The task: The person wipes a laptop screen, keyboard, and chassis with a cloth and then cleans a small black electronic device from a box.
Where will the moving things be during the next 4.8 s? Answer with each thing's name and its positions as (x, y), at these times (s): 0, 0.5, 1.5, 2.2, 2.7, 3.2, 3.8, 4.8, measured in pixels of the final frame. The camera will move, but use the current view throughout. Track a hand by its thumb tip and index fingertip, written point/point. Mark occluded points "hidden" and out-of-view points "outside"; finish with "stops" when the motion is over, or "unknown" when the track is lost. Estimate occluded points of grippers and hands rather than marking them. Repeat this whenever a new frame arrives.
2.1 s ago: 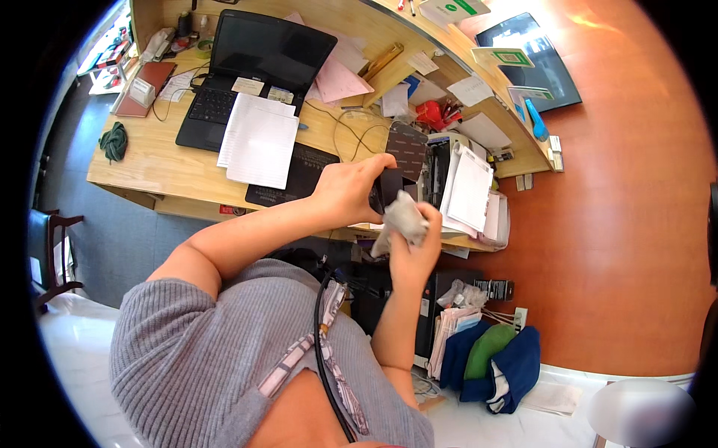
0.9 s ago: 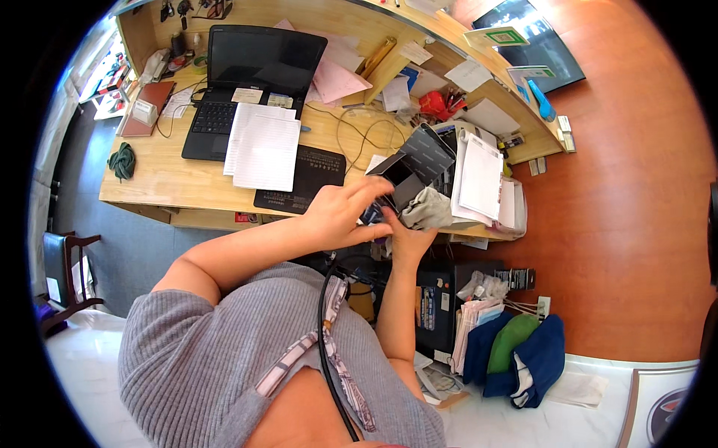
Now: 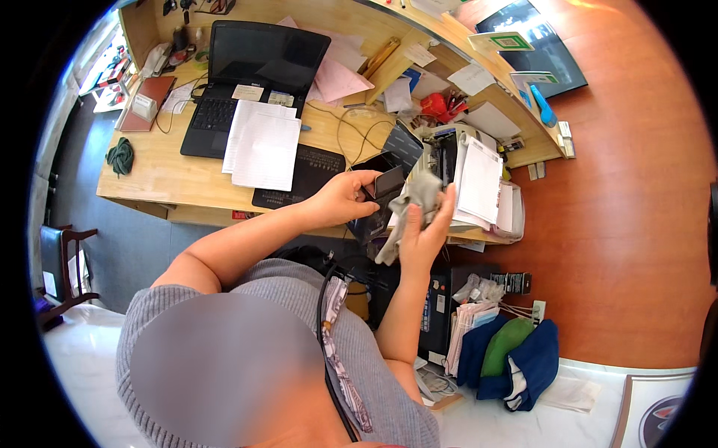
small black cardboard box: (379, 193) (380, 198) (384, 201) (392, 187) (385, 193) (384, 176) (380, 195) (406, 173)
grey cleaning cloth: (413, 207) (403, 193) (405, 199) (385, 191) (427, 228) (398, 200) (410, 209) (385, 199)
left hand: (376, 210)/(389, 190) (380, 211)/(393, 193) (373, 206)/(390, 194) (378, 200)/(390, 190) (375, 189)/(394, 171) (374, 194)/(392, 172) (374, 190)/(392, 169) (376, 203)/(390, 192)
right hand: (409, 207)/(441, 188) (401, 188)/(413, 170) (409, 194)/(427, 173) (389, 206)/(388, 184) (437, 215)/(443, 194) (402, 196)/(431, 170) (416, 202)/(433, 208) (386, 191)/(396, 174)

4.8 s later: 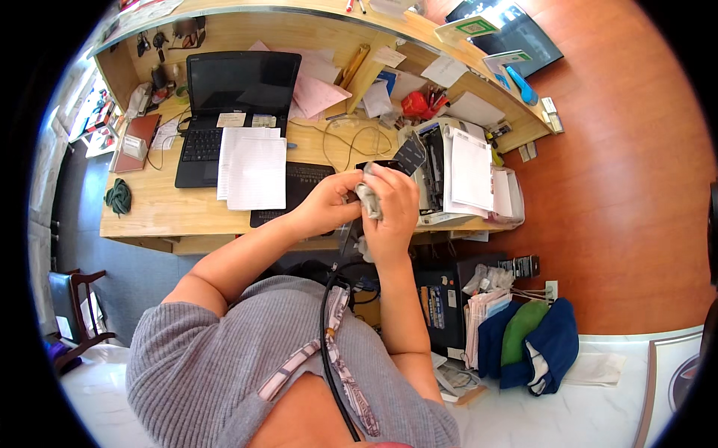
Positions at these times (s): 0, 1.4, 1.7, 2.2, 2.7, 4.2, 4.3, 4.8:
small black cardboard box: (387, 174) (375, 208) (378, 189) (384, 185) (387, 179) (436, 189) (433, 186) (436, 191)
grey cleaning cloth: (369, 202) (387, 223) (370, 231) (396, 236) (400, 246) (405, 258) (403, 254) (424, 259)
left hand: (363, 207)/(375, 194) (363, 209)/(377, 193) (367, 179)/(372, 182) (361, 168)/(365, 172) (358, 174)/(352, 163) (424, 213)/(428, 206) (424, 209)/(426, 201) (433, 220)/(437, 212)
right hand: (369, 194)/(374, 176) (383, 217)/(383, 206) (371, 227)/(373, 214) (396, 236)/(400, 225) (393, 245)/(404, 229) (409, 208)/(437, 191) (407, 205)/(434, 188) (422, 209)/(448, 187)

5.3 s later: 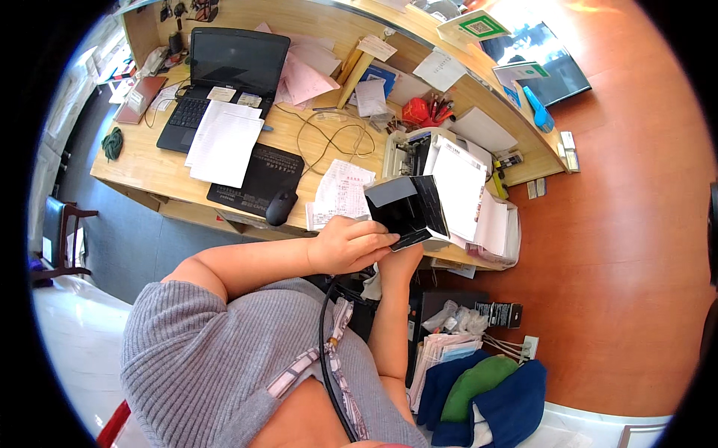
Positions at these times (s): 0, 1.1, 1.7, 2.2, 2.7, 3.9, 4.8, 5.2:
small black cardboard box: (406, 213) (387, 189) (367, 193) (368, 202) (389, 233) (413, 94) (407, 100) (404, 106)
grey cleaning cloth: (372, 283) (375, 252) (404, 244) (379, 258) (418, 282) (388, 326) (385, 312) (383, 315)
left hand: (384, 250)/(395, 237) (358, 226)/(377, 179) (348, 228)/(363, 182) (353, 226)/(372, 178) (370, 253)/(390, 210) (400, 98)/(409, 84) (390, 105)/(402, 93) (395, 101)/(400, 92)
right hand: (381, 228)/(392, 216) (376, 238)/(401, 196) (411, 231)/(433, 192) (384, 256)/(391, 220) (416, 269)/(426, 271) (387, 319)/(393, 317) (381, 307)/(387, 304) (381, 309)/(387, 307)

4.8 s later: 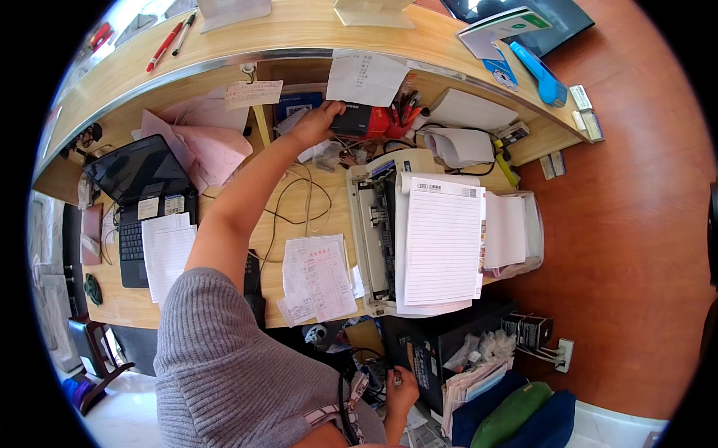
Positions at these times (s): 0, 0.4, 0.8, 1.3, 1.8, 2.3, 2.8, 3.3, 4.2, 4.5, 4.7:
grey cleaning cloth: (396, 377) (395, 381) (401, 399) (430, 368) (446, 332) (456, 324) (464, 298) (493, 304) (452, 318) (433, 332) (444, 328)
left hand: (333, 131)/(340, 110) (341, 118)/(343, 103) (327, 150)/(329, 125) (322, 312)/(326, 303) (297, 334)/(301, 329) (321, 325)/(326, 322) (327, 304)/(331, 301) (322, 311)/(325, 308) (332, 315)/(337, 312) (319, 319)/(324, 316) (315, 321)/(320, 318)
right hand: (391, 373)/(397, 369) (392, 376)/(398, 372) (423, 385)/(429, 386) (445, 368)/(460, 361) (431, 343)/(437, 335) (445, 329)/(451, 324) (472, 300)/(476, 298) (484, 298)/(487, 299) (468, 309)/(470, 309) (443, 330)/(450, 329) (450, 324)/(458, 327)

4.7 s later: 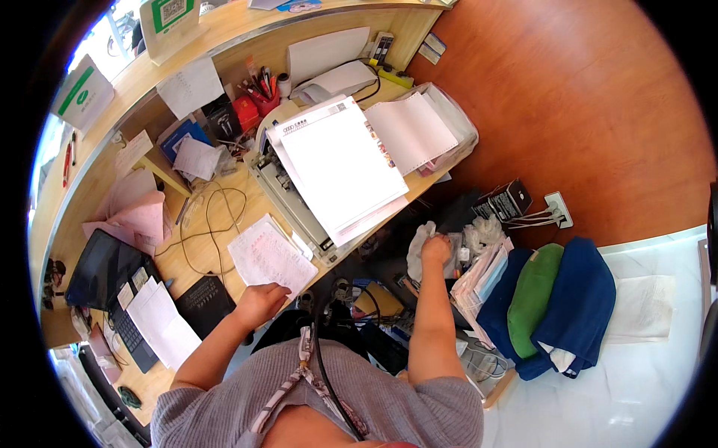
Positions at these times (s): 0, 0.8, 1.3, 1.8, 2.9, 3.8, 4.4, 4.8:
grey cleaning cloth: (424, 246) (415, 269) (456, 174) (412, 102) (357, 8) (311, 9) (301, 47) (261, 48)
left hand: (284, 299)/(286, 293) (297, 302)/(297, 298) (308, 204)/(304, 201) (245, 14)/(230, 21) (239, 17)/(226, 27) (244, 15)/(234, 23) (163, 28)/(140, 45) (163, 24)/(150, 26)
right hand: (427, 239)/(437, 238) (417, 272)/(418, 256) (467, 171)/(476, 155) (423, 86)/(420, 77) outside (312, 7)/(316, 9) (288, 22)/(283, 19) (238, 18)/(239, 16)

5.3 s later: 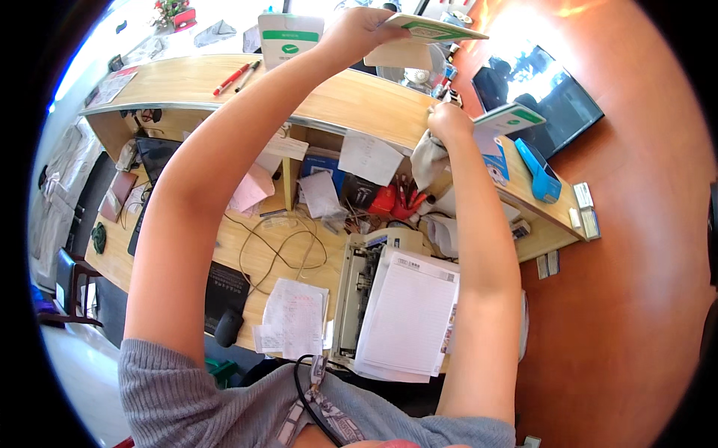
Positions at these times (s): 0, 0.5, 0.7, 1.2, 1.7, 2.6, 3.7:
grey cleaning cloth: (429, 155) (347, 108) (424, 132) (447, 165) (487, 217) (471, 163) (531, 226)
green QR code sign stand: (424, 38) (413, 26) (415, 30) (390, 75) (397, 74) stops
white and green payment sign stand: (505, 123) (505, 123) (505, 123) (505, 123) (505, 123) (493, 87) (490, 120)
left hand: (404, 35)/(395, 32) (392, 25)/(387, 19) (391, 32)/(380, 28) (375, 67)/(374, 63) (380, 70)/(365, 47) (468, 89)/(462, 85) (470, 117)/(466, 116)
right hand: (431, 115)/(431, 115) (358, 110)/(339, 102) (423, 137)/(404, 124) (449, 177)/(443, 157) (498, 195)/(495, 182) (469, 126)/(464, 123) (536, 220)/(542, 206)

